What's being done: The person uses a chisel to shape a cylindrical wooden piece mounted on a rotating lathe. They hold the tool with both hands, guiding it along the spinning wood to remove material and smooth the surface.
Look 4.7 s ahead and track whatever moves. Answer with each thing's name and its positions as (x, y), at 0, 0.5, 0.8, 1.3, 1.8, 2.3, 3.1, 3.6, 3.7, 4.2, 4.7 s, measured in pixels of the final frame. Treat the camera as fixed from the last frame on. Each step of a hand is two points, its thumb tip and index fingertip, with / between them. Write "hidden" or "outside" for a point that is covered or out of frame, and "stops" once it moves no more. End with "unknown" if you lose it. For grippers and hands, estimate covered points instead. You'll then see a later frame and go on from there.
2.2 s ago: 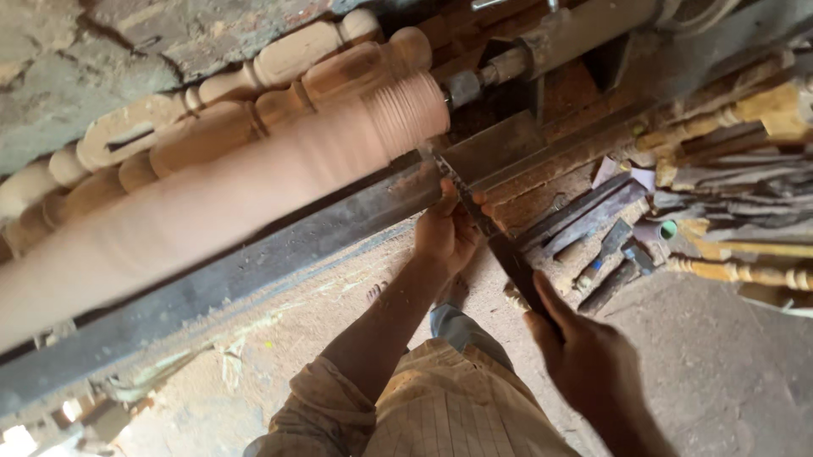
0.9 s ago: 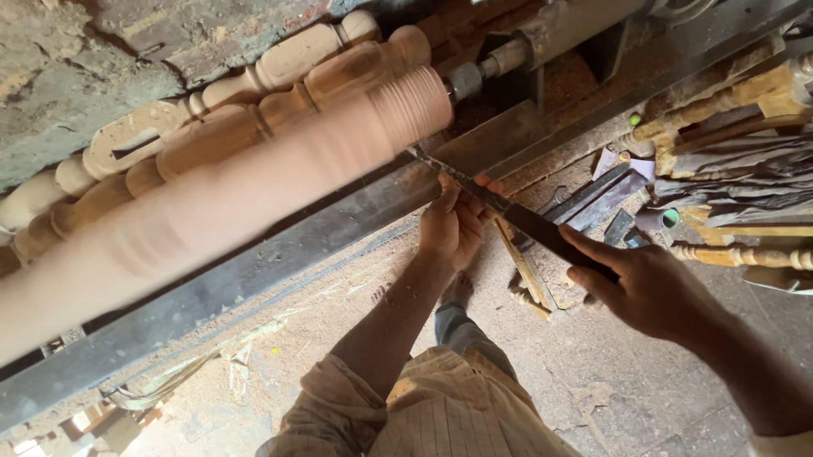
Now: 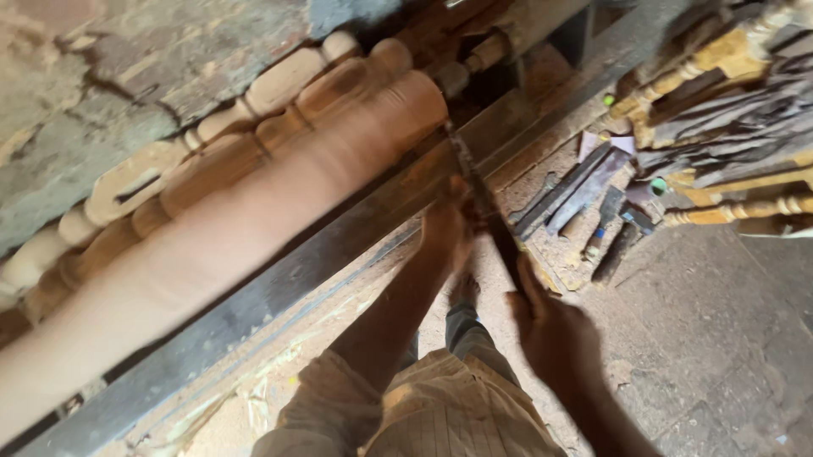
long dark metal chisel: (494, 225) (535, 214) (541, 191) (519, 215) (506, 228) (495, 240) (512, 203) (536, 164) (526, 172) (516, 207) (475, 241)
left hand: (457, 175)/(473, 186) (490, 182)/(489, 154) (498, 176)/(478, 147) (473, 165)/(470, 146) (477, 169)/(477, 143) (472, 166)/(474, 139) (463, 160)/(468, 137) (436, 157)/(443, 130) (446, 159)/(445, 133) (457, 169)/(458, 146) (421, 195)/(434, 168)
right hand: (509, 298)/(527, 254) (585, 280)/(576, 232) (602, 245)/(583, 197) (562, 280)/(563, 231) (524, 302)/(542, 256) (509, 304)/(516, 251) (555, 274)/(550, 222) (600, 205)/(575, 168) (587, 220)/(565, 170) (565, 267)/(545, 214) (522, 309)/(510, 258)

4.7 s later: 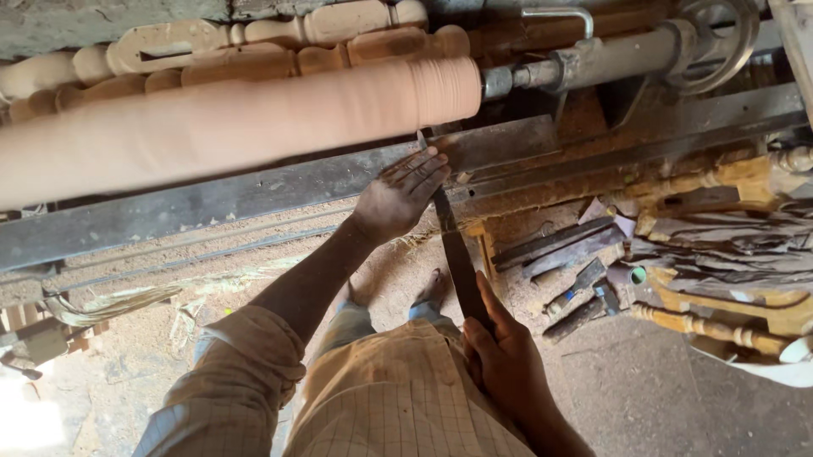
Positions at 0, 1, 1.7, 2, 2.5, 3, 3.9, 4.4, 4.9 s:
long dark metal chisel: (455, 248) (435, 249) (478, 238) (484, 236) (514, 225) (497, 239) (536, 222) (485, 242) (483, 241)
left hand: (425, 186)/(447, 166) (432, 188)/(454, 162) (456, 189)/(469, 165) (453, 175)/(469, 164) (471, 169)/(483, 154) (487, 179)/(495, 171) (495, 171)/(503, 156) (480, 185)/(500, 158) (482, 175)/(490, 154)
right hand: (469, 325)/(479, 277) (421, 320)/(448, 276) (492, 314)/(500, 272) (507, 310)/(516, 265) (561, 288)/(555, 252) (495, 314)/(520, 267) (577, 294)/(575, 247) (472, 311)/(503, 274) (475, 308)/(500, 271)

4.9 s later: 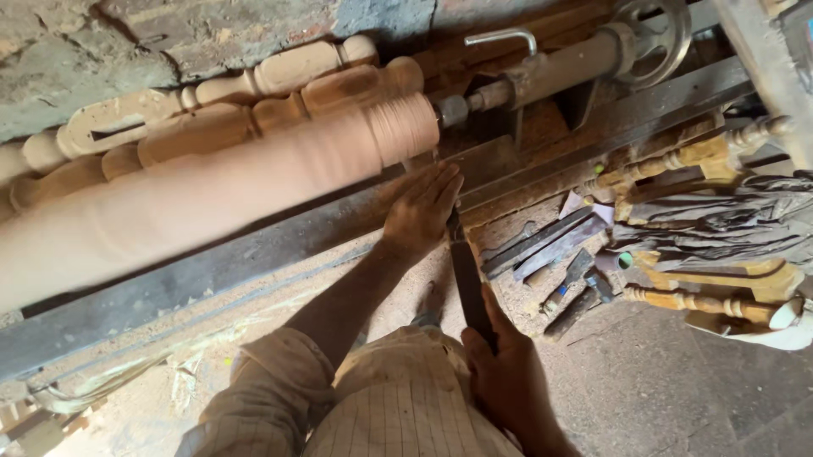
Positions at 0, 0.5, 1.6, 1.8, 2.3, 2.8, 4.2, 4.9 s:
long dark metal chisel: (464, 264) (493, 251) (388, 311) (387, 306) (388, 294) (355, 308) (334, 321) (342, 319)
left hand: (453, 197)/(457, 176) (454, 196)/(465, 169) (345, 237)/(367, 250) (347, 233)/(362, 248) (345, 212)/(363, 232) (309, 235)/(324, 239) (290, 239)/(302, 255) (295, 238)/(308, 253)
right hand: (466, 334)/(485, 291) (511, 319)/(515, 270) (412, 397)/(428, 338) (409, 404)/(428, 336) (403, 378)/(424, 323) (379, 398)/(394, 336) (345, 402)/(368, 352) (359, 398)/(380, 342)

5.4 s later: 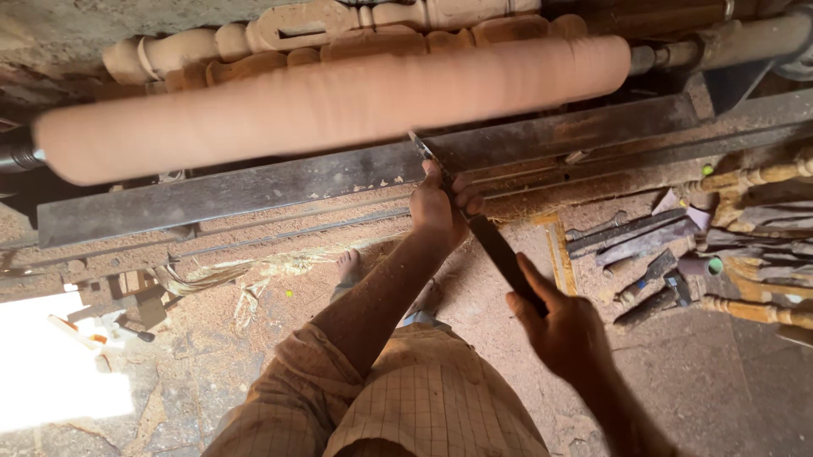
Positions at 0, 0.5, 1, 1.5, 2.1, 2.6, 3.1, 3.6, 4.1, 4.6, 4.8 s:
long dark metal chisel: (484, 231) (468, 246) (483, 243) (489, 227) (474, 245) (481, 243) (496, 239) (498, 235) (501, 236) stops
left hand: (427, 163)/(446, 174) (452, 160)/(457, 180) (449, 162)/(463, 180) (424, 162)/(448, 166) (443, 160)/(456, 182) (470, 155)/(478, 175) (478, 153)/(485, 174) (474, 152)/(483, 178) (469, 154)/(481, 177) (471, 156)/(482, 172) (472, 158)/(485, 170)
right hand: (513, 298)/(524, 252) (461, 316)/(492, 287) (488, 314)/(515, 274) (523, 292)/(529, 242) (471, 310)/(498, 274) (466, 305)/(501, 277) (489, 302)/(519, 270) (497, 303)/(523, 264) (510, 307)/(532, 264) stops

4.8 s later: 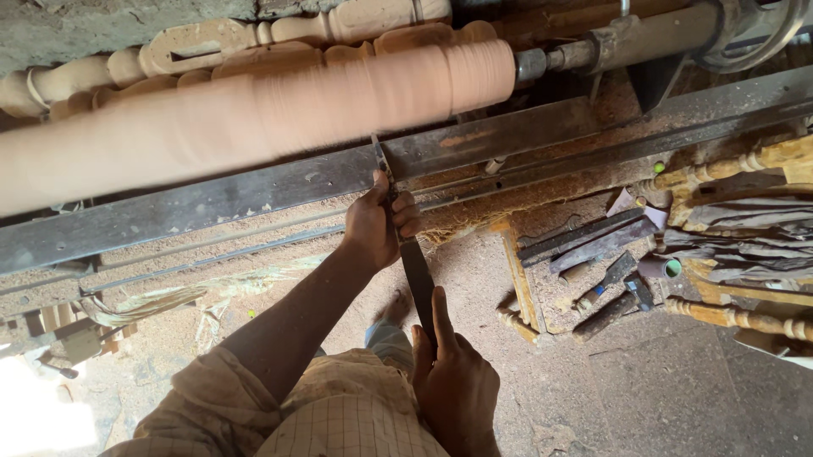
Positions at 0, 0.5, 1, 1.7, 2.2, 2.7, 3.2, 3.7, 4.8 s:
long dark metal chisel: (412, 253) (414, 253) (417, 251) (440, 236) (407, 257) (417, 251) (437, 239) (410, 250) (408, 245)
right hand: (417, 331)/(442, 283) (421, 336)/(447, 286) (425, 331)/(450, 289) (474, 304)/(482, 256) (402, 337)/(433, 298) (422, 333)/(449, 288) (464, 312)/(474, 260) (412, 330)/(441, 283) (414, 320)/(440, 272)

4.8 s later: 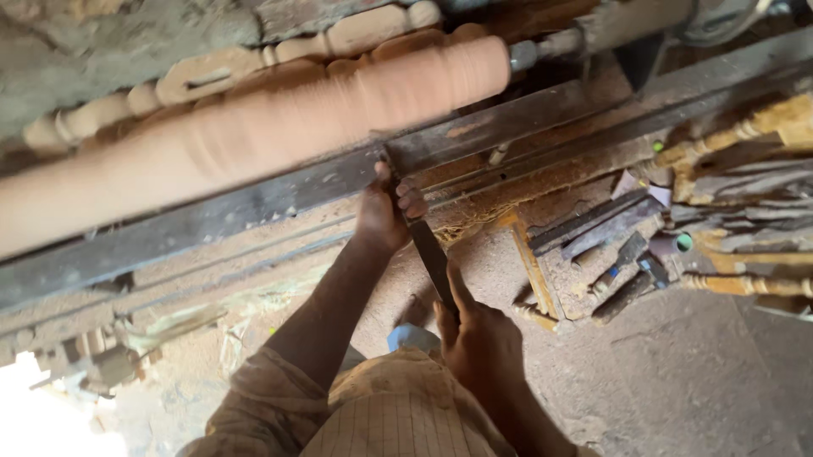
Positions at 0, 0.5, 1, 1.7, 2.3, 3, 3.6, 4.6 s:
long dark metal chisel: (423, 237) (406, 243) (411, 235) (393, 257) (405, 242) (387, 261) (404, 250) (409, 251)
left hand: (381, 163)/(398, 171) (352, 176)/(370, 177) (347, 182)/(368, 173) (371, 179)/(376, 194) (344, 182)/(364, 192) (372, 183)/(377, 195) (390, 166)/(399, 183) (376, 176)/(392, 190)
right hand: (437, 307)/(457, 259) (424, 310)/(434, 260) (439, 300)/(446, 249) (386, 330)/(414, 288) (433, 309)/(443, 261) (373, 334)/(406, 292) (390, 321)/(425, 281) (405, 318)/(434, 282)

